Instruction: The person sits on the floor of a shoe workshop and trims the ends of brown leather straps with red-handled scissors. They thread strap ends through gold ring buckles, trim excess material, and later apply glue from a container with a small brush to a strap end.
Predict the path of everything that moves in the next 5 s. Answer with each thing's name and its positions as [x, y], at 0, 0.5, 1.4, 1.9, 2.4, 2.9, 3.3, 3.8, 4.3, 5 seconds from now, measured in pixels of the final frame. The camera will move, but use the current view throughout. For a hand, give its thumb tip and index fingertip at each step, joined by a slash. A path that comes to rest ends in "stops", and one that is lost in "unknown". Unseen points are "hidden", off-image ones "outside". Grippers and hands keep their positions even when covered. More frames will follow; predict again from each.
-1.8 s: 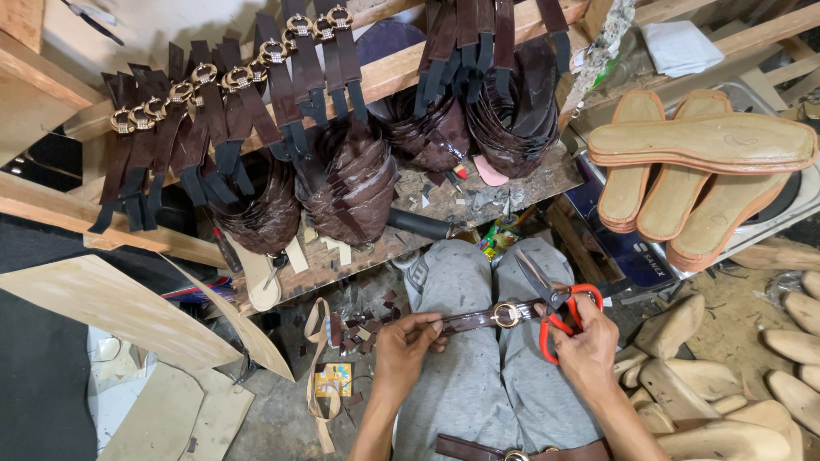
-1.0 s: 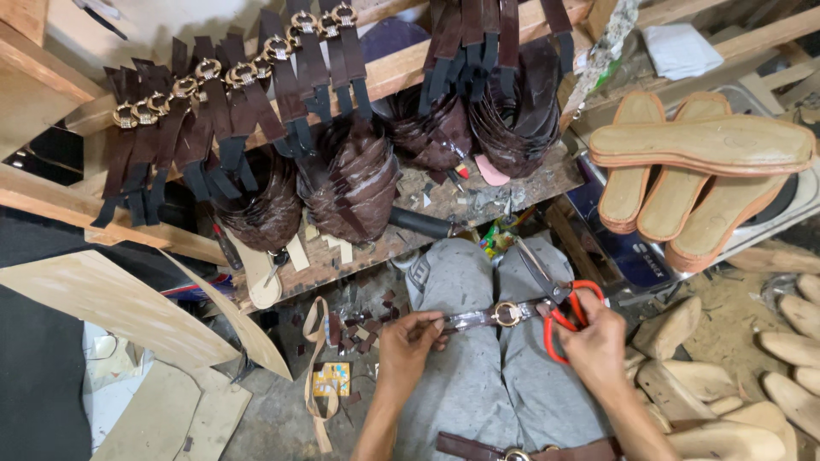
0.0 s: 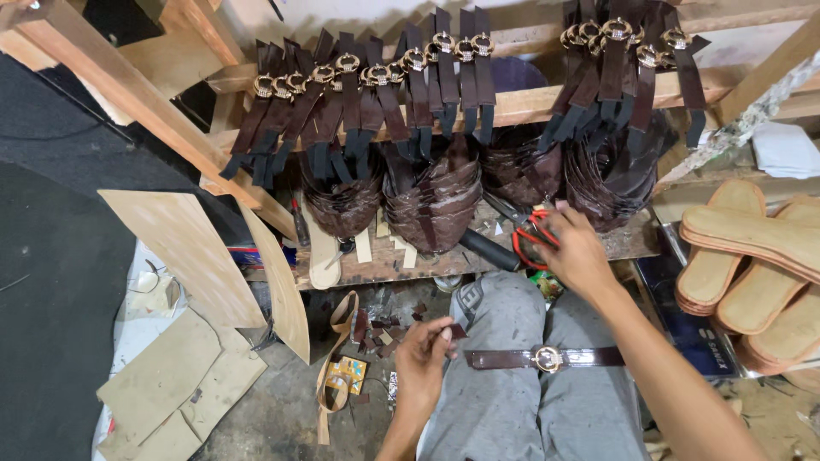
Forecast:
red-handled scissors: [525, 230] [552, 223] stops
small brown leather piece: [455, 332] [469, 255] [480, 237] hidden hidden hidden hidden hidden hidden hidden
left hand: [449, 333]/[451, 323] [481, 257]/[481, 249] [491, 235]/[489, 224] [508, 282]/[515, 273] [515, 289]/[519, 282] stops
right hand: [539, 247]/[547, 221] [588, 414]/[587, 397] [569, 404]/[576, 400] [569, 422]/[573, 415] [572, 417]/[576, 411] [571, 417]/[576, 412] [572, 416]/[577, 411] [676, 182]/[693, 178] [683, 98]/[691, 80] [744, 52]/[736, 38]

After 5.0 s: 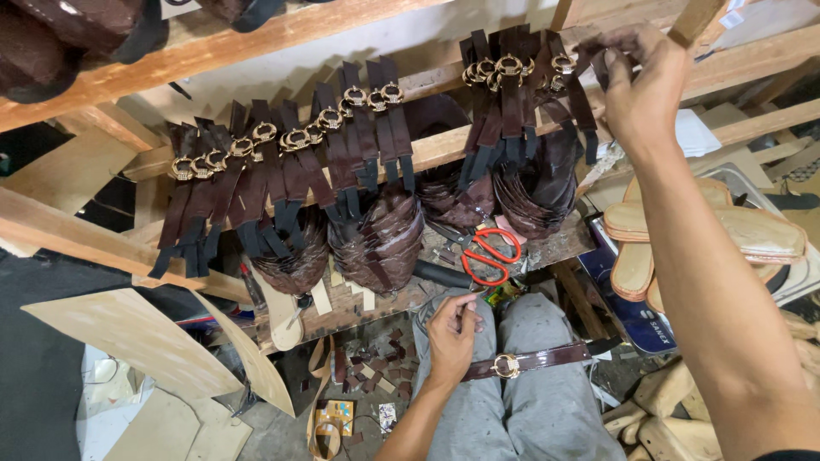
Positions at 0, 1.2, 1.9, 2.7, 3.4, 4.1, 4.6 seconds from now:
single brown leather strap with gold buckle: [562, 65] [563, 68] [563, 68] [563, 68] [487, 250] [553, 204] [557, 58]
left hand: [473, 305]/[477, 296] [470, 304]/[474, 295] [471, 302]/[474, 294] [470, 302]/[473, 294] [465, 274]/[465, 245] [454, 305]/[463, 279] [403, 362]/[406, 345]
right hand: [616, 62]/[607, 52] [466, 145]/[476, 102] [475, 151]/[474, 105] [571, 108]/[578, 89] [523, 305]/[535, 257] [565, 257]/[570, 234] [600, 200]/[598, 199]

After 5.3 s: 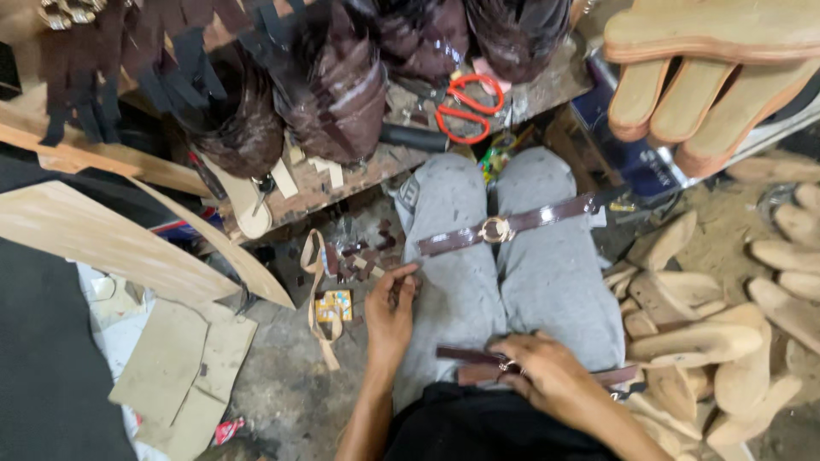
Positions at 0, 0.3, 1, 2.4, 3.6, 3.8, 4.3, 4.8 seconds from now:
brown leather straps with gold ring buckles: [510, 366] [530, 313] [519, 309] [507, 318] [502, 282] stops
small brown leather piece: hidden hidden hidden hidden hidden [421, 112] [433, 111] [572, 305]
left hand: [410, 281]/[414, 268] [416, 291]/[427, 277] [421, 301]/[427, 286] [405, 302]/[447, 297] [445, 294]/[449, 283] [445, 293]/[450, 283] [444, 290]/[449, 281] [441, 291]/[442, 277]
right hand: [501, 381]/[492, 346] [517, 329]/[517, 303] [514, 297]/[512, 277] [479, 329]/[469, 294] [440, 122]/[431, 112] [427, 123]/[419, 105] [442, 115]/[435, 101] [578, 319]/[578, 309]

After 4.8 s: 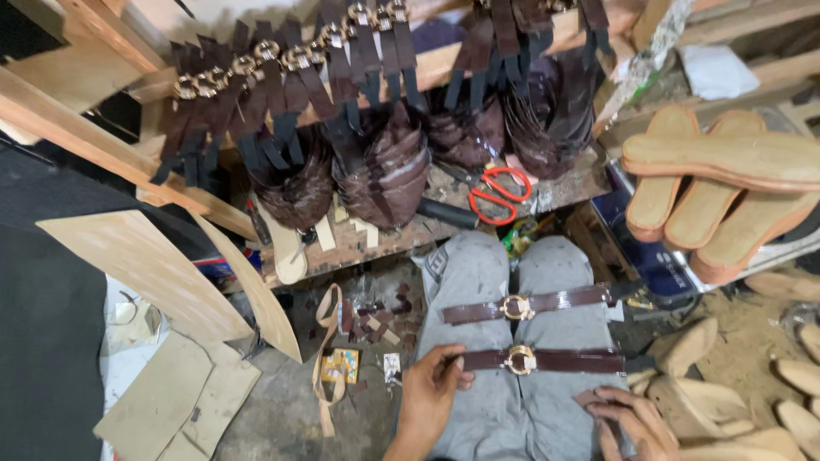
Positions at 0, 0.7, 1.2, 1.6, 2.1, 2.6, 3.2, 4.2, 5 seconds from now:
small brown leather piece: [589, 398] [535, 397] [487, 373] [493, 379] [466, 368] [457, 369] [452, 369] [461, 372] [461, 362]
left hand: [458, 363]/[461, 349] [442, 371]/[449, 357] [443, 371]/[448, 359] [445, 369]/[449, 357] [445, 370]/[449, 358] [441, 367]/[449, 358] [437, 363]/[449, 357] [448, 376]/[450, 361] [455, 368]/[453, 357]
right hand: [595, 414]/[595, 403] [540, 404]/[547, 382] [495, 381]/[485, 366] [502, 383]/[501, 368] [482, 374]/[487, 365] [469, 369]/[467, 358] [470, 380]/[469, 371] [472, 390]/[466, 354] [470, 380]/[462, 353]

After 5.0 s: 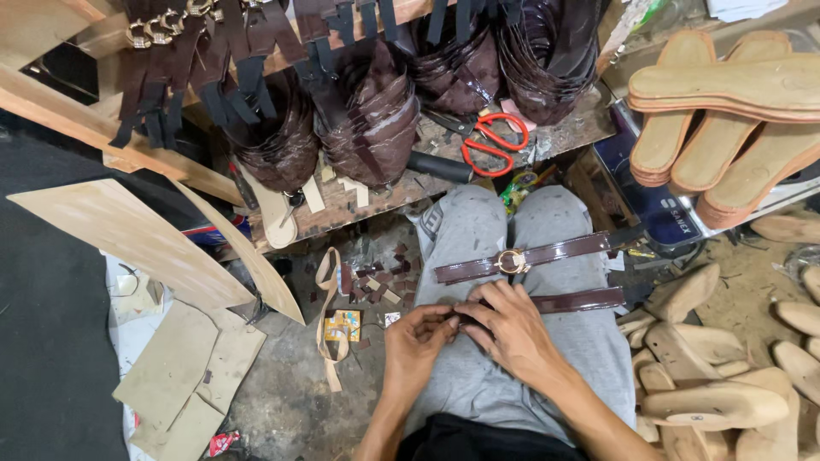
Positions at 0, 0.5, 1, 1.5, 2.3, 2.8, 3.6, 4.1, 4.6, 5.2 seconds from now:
red-handled scissors: [482, 136] [482, 136] [482, 136] [482, 136] [477, 153] [576, 261] [487, 387] [459, 365] stops
brown leather straps with gold ring buckles: [528, 305] [530, 303] [531, 305] [530, 309] [518, 311] [512, 309] [487, 307] stops
small brown leather piece: [459, 316] [461, 316] [457, 294] [452, 298] [449, 310] [448, 309] [425, 305] [423, 318] stops
left hand: [453, 323]/[450, 312] [453, 325]/[451, 312] [456, 303]/[445, 289] [450, 308]/[441, 294] [447, 313]/[439, 302] [445, 310]/[436, 292] [419, 311]/[410, 298] [420, 322]/[412, 311] stops
right hand: [467, 334]/[458, 308] [469, 320]/[469, 306] [469, 302]/[471, 293] [468, 307]/[465, 286] [505, 158]/[502, 140] [591, 294]/[583, 273] [489, 427]/[478, 424] [449, 391]/[447, 395] [451, 389]/[464, 404] [458, 387]/[475, 406]

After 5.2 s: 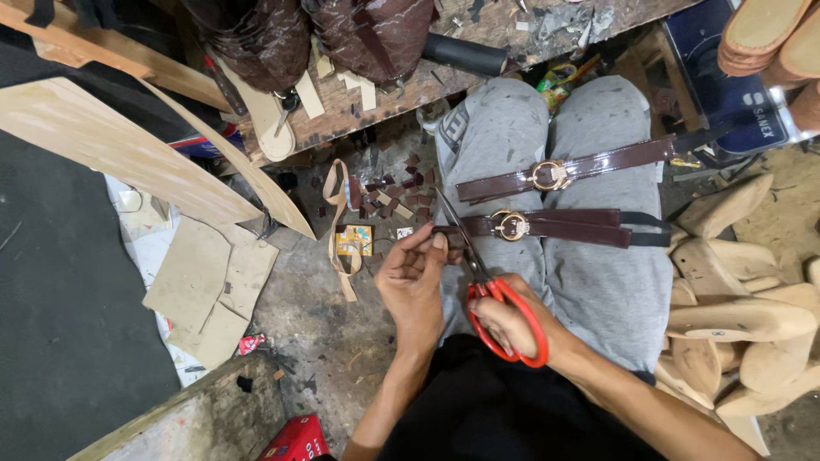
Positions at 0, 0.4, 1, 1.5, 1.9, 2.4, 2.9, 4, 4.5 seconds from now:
red-handled scissors: [486, 286] [541, 230] outside outside outside outside outside [637, 201] [683, 235]
brown leather straps with gold ring buckles: [511, 225] [528, 224] outside outside outside outside hidden hidden hidden
small brown leather piece: [446, 234] [375, 240] [410, 226] [420, 220] [431, 224] [425, 220] [448, 224] [601, 225] [613, 232]
left hand: [439, 243]/[431, 228] [365, 250]/[359, 238] [399, 232]/[394, 221] [414, 225]/[408, 217] [427, 234]/[422, 223] [427, 234]/[422, 224] [439, 223]/[434, 210] [486, 191]/[473, 160] [468, 200]/[469, 180]
right hand: [477, 304]/[494, 322] [567, 239]/[552, 199] outside outside outside outside outside [618, 224]/[649, 213] [666, 242]/[683, 232]

